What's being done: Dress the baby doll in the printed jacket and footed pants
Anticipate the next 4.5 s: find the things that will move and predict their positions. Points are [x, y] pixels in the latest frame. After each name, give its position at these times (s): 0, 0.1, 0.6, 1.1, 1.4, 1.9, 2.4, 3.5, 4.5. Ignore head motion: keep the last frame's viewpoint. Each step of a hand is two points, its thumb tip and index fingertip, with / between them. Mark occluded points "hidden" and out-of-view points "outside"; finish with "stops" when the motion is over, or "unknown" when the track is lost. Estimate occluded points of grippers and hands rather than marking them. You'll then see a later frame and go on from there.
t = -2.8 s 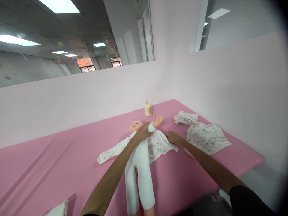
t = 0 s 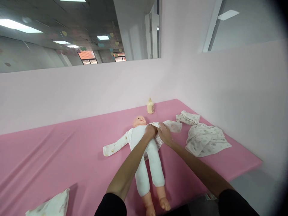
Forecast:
printed baby jacket: [156, 129] [156, 129] [156, 133] [157, 135] [154, 134] [155, 137] [154, 137] [153, 138] [150, 135]
right hand: [159, 128]/[157, 127] [160, 130]/[159, 128] [158, 141]/[160, 143] [164, 134]/[165, 138] [159, 133]/[159, 132] [163, 139]/[166, 143] [161, 142]/[163, 145] [154, 128]/[155, 129] [148, 128]/[153, 129]

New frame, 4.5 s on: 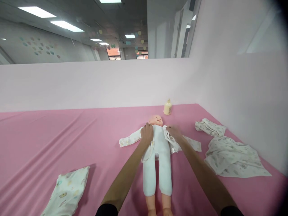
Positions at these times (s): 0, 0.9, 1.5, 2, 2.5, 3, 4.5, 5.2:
printed baby jacket: [166, 136] [157, 135] [155, 139] stops
left hand: [149, 131]/[152, 128] [153, 128]/[153, 128] [152, 129]/[153, 129] [152, 129]/[154, 129] [152, 128]/[153, 129] [152, 127]/[154, 130] stops
right hand: [165, 129]/[170, 131] [157, 126]/[161, 128] [156, 128]/[154, 131] [156, 128]/[153, 129] [156, 128]/[153, 129] [155, 129]/[152, 129] [156, 132]/[154, 122] [156, 131]/[154, 122]

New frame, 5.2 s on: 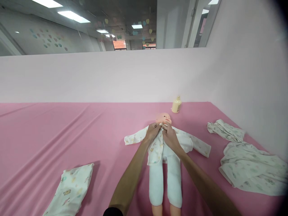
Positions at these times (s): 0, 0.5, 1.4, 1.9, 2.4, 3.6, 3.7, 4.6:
printed baby jacket: [161, 141] [161, 141] [165, 138] [164, 136] [166, 138] [166, 140] stops
left hand: [162, 125]/[160, 129] [161, 124]/[158, 129] [164, 138]/[161, 137] [155, 134]/[156, 134] [162, 130]/[163, 133] [163, 129]/[165, 131] [163, 131]/[165, 132] [166, 127]/[165, 131]
right hand: [165, 132]/[163, 121] [164, 132]/[160, 126] [170, 135]/[172, 135] [172, 133]/[174, 134] [168, 130]/[172, 133] [167, 127]/[170, 132] [166, 127]/[169, 132] [165, 128]/[164, 130]

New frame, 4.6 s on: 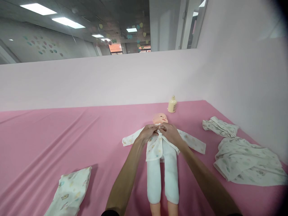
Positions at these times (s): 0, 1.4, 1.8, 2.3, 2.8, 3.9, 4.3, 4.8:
printed baby jacket: [161, 140] [163, 133] [162, 132] [162, 132] [162, 131] [161, 133] stops
left hand: [161, 127]/[160, 131] [160, 145]/[161, 142] [152, 140]/[154, 139] [150, 140]/[153, 137] [151, 137]/[152, 141] [149, 138]/[154, 132] [153, 138]/[156, 132] [155, 138]/[157, 135]
right hand: [160, 128]/[159, 130] [172, 142]/[175, 143] [174, 142]/[177, 144] [176, 138]/[182, 144] [180, 136]/[179, 137] [173, 147]/[174, 150] [172, 145]/[174, 149] [171, 141]/[171, 147]

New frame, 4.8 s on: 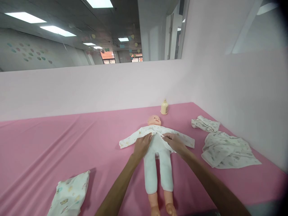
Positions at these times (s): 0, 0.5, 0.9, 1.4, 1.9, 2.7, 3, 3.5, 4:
printed baby jacket: [156, 133] [156, 134] [156, 134] [156, 134] [155, 135] [155, 136] [155, 136] [156, 141] [156, 141]
left hand: [150, 137]/[152, 134] [153, 140]/[155, 137] [153, 140]/[155, 141] [154, 140]/[154, 145] [154, 138]/[154, 144] [153, 137]/[153, 143] [154, 138]/[152, 144] [142, 159]/[145, 152] [143, 164]/[145, 166]
right hand: [163, 137]/[164, 143] [158, 138]/[158, 143] [159, 138]/[155, 139] [155, 138]/[153, 137] [155, 140]/[152, 139] [158, 145]/[154, 140] [156, 147]/[154, 142] [176, 153]/[173, 152] [176, 163]/[175, 168]

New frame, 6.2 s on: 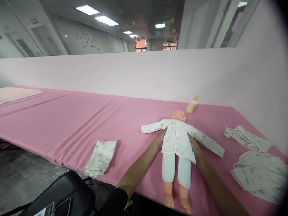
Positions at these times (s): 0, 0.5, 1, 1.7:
printed baby jacket: [177, 138] [172, 142] stops
printed footed pants: [101, 158] [104, 155] [104, 158] [180, 182]
left hand: [168, 127]/[172, 128] [106, 166]/[107, 155] [104, 149]/[103, 157] [135, 148]/[133, 145]
right hand: [187, 135]/[180, 136] [186, 133]/[182, 134] [192, 146]/[196, 141] [234, 173]/[227, 174]

